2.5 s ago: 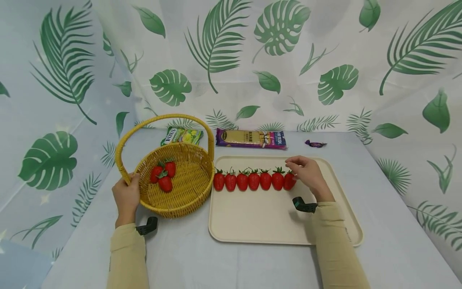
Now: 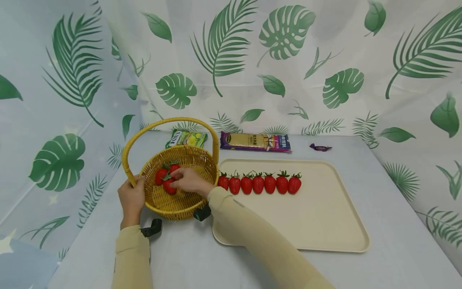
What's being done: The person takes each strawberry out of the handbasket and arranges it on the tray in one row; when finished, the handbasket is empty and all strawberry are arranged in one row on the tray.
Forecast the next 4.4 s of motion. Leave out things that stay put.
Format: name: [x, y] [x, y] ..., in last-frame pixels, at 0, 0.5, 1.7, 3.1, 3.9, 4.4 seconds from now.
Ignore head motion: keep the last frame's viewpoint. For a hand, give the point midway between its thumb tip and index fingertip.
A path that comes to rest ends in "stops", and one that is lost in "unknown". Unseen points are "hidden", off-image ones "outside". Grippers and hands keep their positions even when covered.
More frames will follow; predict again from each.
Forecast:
red strawberry: [170, 186] [166, 190] [165, 205] [227, 184] [278, 166] [302, 168]
right hand: [178, 181] [173, 189] [171, 207] [233, 177] [285, 158] [309, 162]

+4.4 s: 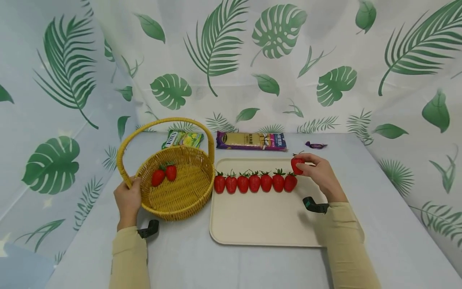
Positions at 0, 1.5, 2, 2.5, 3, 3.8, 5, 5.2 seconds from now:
red strawberry: [297, 165] [304, 183] stops
right hand: [304, 160] [310, 178] [308, 178] [311, 175] [308, 162] [230, 169] [177, 163] [176, 164]

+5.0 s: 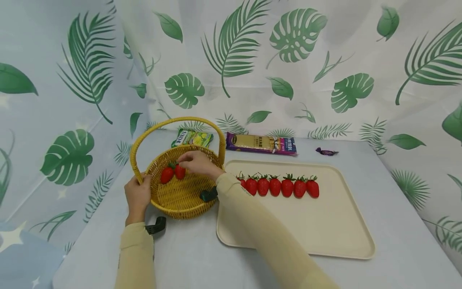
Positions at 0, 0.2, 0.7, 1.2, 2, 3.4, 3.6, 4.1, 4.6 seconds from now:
red strawberry: [180, 172] [180, 172] [180, 173] [178, 173] [173, 188] [186, 177] [191, 178] [213, 179] [252, 188]
right hand: [188, 162] [186, 163] [190, 166] [184, 174] [179, 188] [189, 178] [194, 177] [217, 176] [256, 184]

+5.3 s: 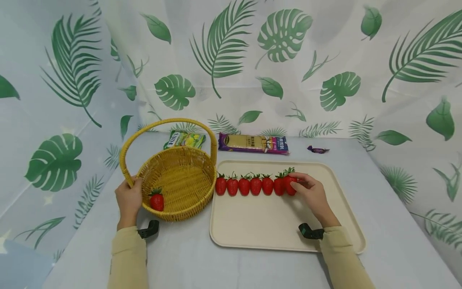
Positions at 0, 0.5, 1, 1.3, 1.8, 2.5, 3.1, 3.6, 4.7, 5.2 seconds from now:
red strawberry: [290, 185] [322, 180] [322, 186] [320, 187] [317, 187] stops
right hand: [297, 178] [329, 174] [330, 179] [329, 181] [328, 181] [338, 178] [285, 167] [225, 176] [175, 185] [167, 195]

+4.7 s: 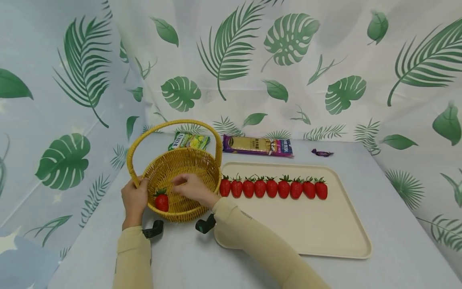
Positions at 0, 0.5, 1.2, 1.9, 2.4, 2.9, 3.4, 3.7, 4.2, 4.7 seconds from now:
red strawberry: [162, 202] [161, 203] [162, 205] [174, 198] [204, 183] [238, 186] [277, 178] [302, 175] [332, 176] [341, 185]
right hand: [180, 185] [172, 196] [169, 205] [176, 197] [209, 179] [243, 180] [282, 175] [306, 171] [339, 172] [348, 180]

